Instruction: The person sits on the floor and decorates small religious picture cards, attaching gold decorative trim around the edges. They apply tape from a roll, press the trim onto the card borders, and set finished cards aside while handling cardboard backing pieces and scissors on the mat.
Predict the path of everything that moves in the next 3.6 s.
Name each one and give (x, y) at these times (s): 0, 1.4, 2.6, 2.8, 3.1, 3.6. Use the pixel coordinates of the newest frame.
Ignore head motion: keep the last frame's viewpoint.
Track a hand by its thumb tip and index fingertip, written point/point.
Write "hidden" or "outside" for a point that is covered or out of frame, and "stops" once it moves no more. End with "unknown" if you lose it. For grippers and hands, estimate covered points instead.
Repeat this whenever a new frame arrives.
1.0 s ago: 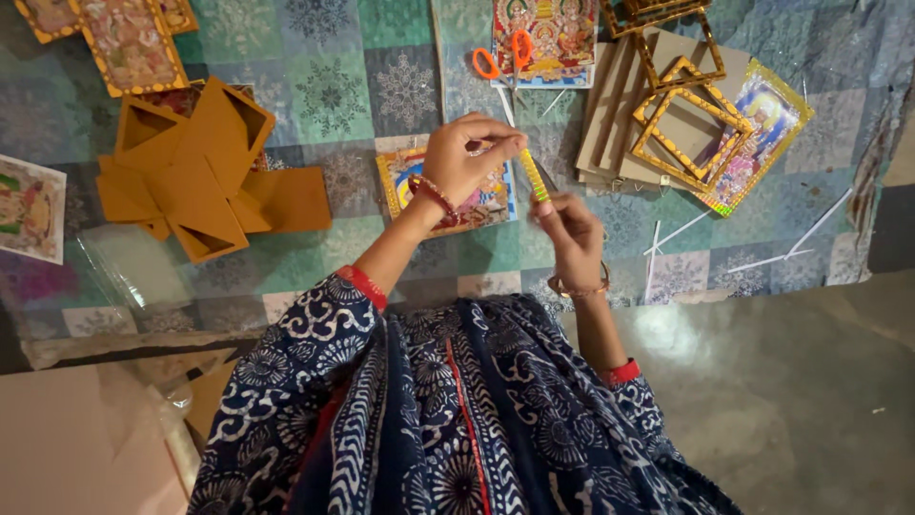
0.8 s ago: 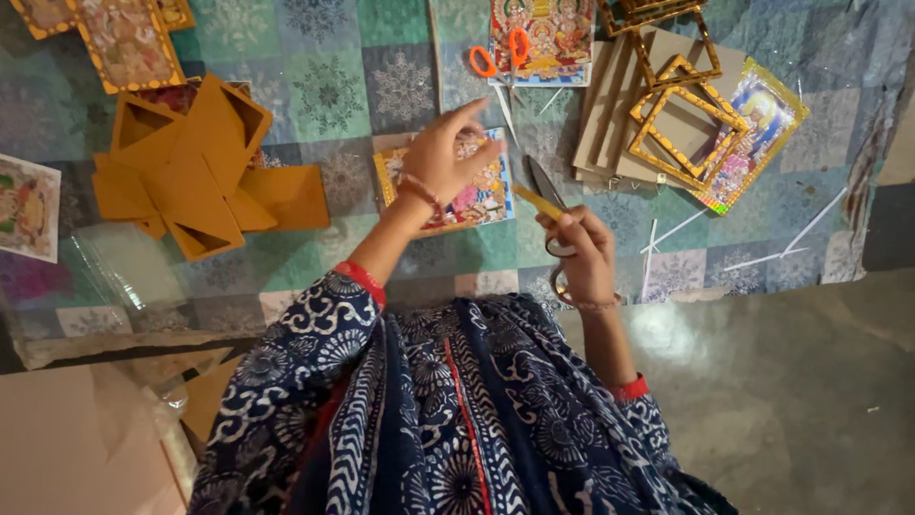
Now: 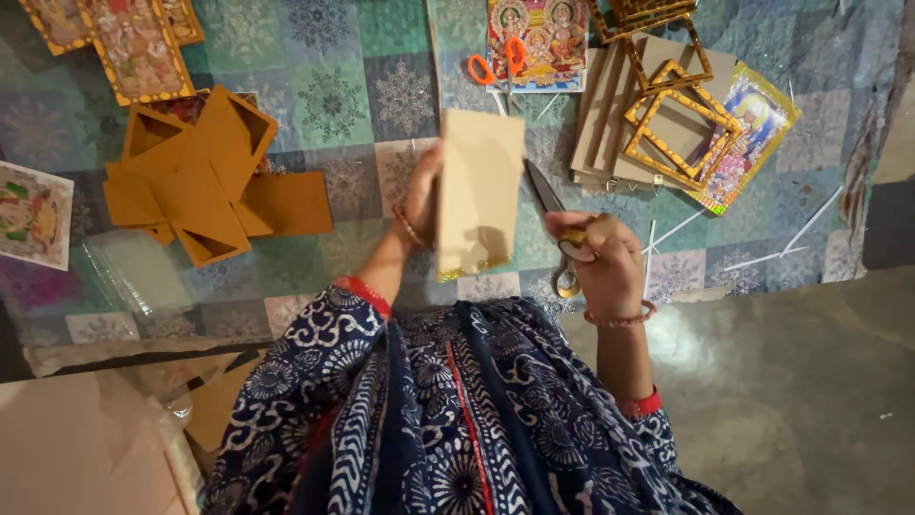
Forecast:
religious picture card with cardboard backing: (479, 193) (481, 222) stops
gold decorative trim strip: (572, 235) (525, 231) (515, 173) (516, 170) (520, 160) (511, 170)
left hand: (442, 144)/(490, 125) (505, 229)/(506, 224) (493, 168)/(490, 163) (494, 163)/(490, 158) (492, 159)/(490, 154) (483, 169)/(483, 164)
right hand: (597, 236)/(586, 250) (542, 238)/(540, 246) (537, 173)/(543, 174) (536, 172)/(546, 167) (545, 168)/(551, 159) (539, 171)/(549, 164)

